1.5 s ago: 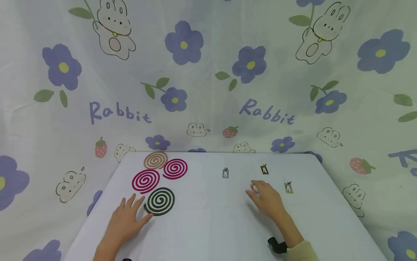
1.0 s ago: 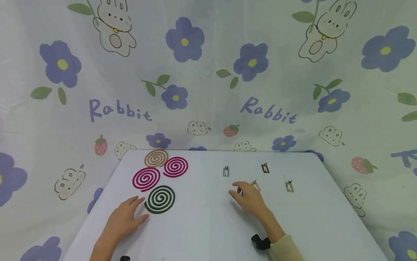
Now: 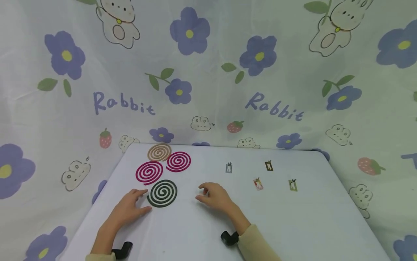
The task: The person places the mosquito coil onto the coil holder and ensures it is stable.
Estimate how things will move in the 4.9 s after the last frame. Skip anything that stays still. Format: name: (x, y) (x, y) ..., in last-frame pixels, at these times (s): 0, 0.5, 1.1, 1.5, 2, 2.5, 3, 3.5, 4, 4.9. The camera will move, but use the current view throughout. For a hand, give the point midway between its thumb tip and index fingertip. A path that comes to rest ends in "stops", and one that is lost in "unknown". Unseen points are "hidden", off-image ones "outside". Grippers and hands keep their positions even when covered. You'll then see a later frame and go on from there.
dark green mosquito coil: (162, 193) (162, 193) (162, 193) (162, 193) (163, 193) (164, 192) (166, 191) (167, 190) (175, 187) (192, 182)
left hand: (143, 203) (145, 201) (146, 199) (147, 200) (148, 200) (149, 198) (150, 194) (152, 187) (159, 186) (179, 180)
right hand: (193, 196) (182, 199) (174, 199) (173, 200) (169, 199) (169, 198) (170, 195) (171, 189) (178, 185) (194, 180)

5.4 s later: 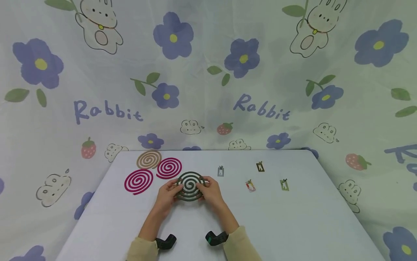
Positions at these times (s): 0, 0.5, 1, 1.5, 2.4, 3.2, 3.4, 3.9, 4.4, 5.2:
dark green mosquito coil: (190, 186) (196, 184) (202, 182) (205, 181) (211, 166) (218, 164) (219, 165) (221, 166) stops
left hand: (177, 184) (183, 183) (191, 181) (195, 179) (201, 163) (209, 162) (210, 162) (213, 163) stops
right hand: (192, 183) (198, 184) (205, 181) (208, 179) (214, 166) (220, 162) (221, 163) stops

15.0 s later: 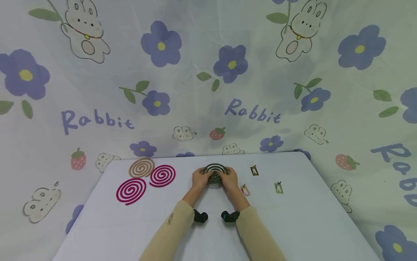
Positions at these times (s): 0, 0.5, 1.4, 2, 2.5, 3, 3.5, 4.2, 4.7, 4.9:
left hand: (205, 171) (203, 173) (198, 184) (195, 192) (190, 200) (181, 203) (172, 202) (159, 197) (154, 194) (152, 191)
right hand: (217, 171) (219, 174) (221, 182) (218, 192) (208, 199) (196, 204) (185, 203) (175, 193) (174, 190) (172, 188)

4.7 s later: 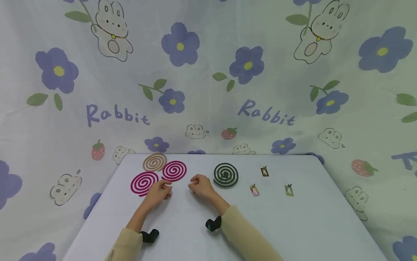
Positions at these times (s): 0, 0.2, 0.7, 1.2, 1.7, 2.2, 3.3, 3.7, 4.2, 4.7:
left hand: (166, 188) (165, 185) (159, 174) (158, 170) (155, 173) (156, 175) (158, 173) (159, 171) stops
right hand: (185, 186) (184, 184) (183, 180) (182, 177) (181, 175) (180, 176) (180, 174) (181, 173) (182, 171) (180, 168)

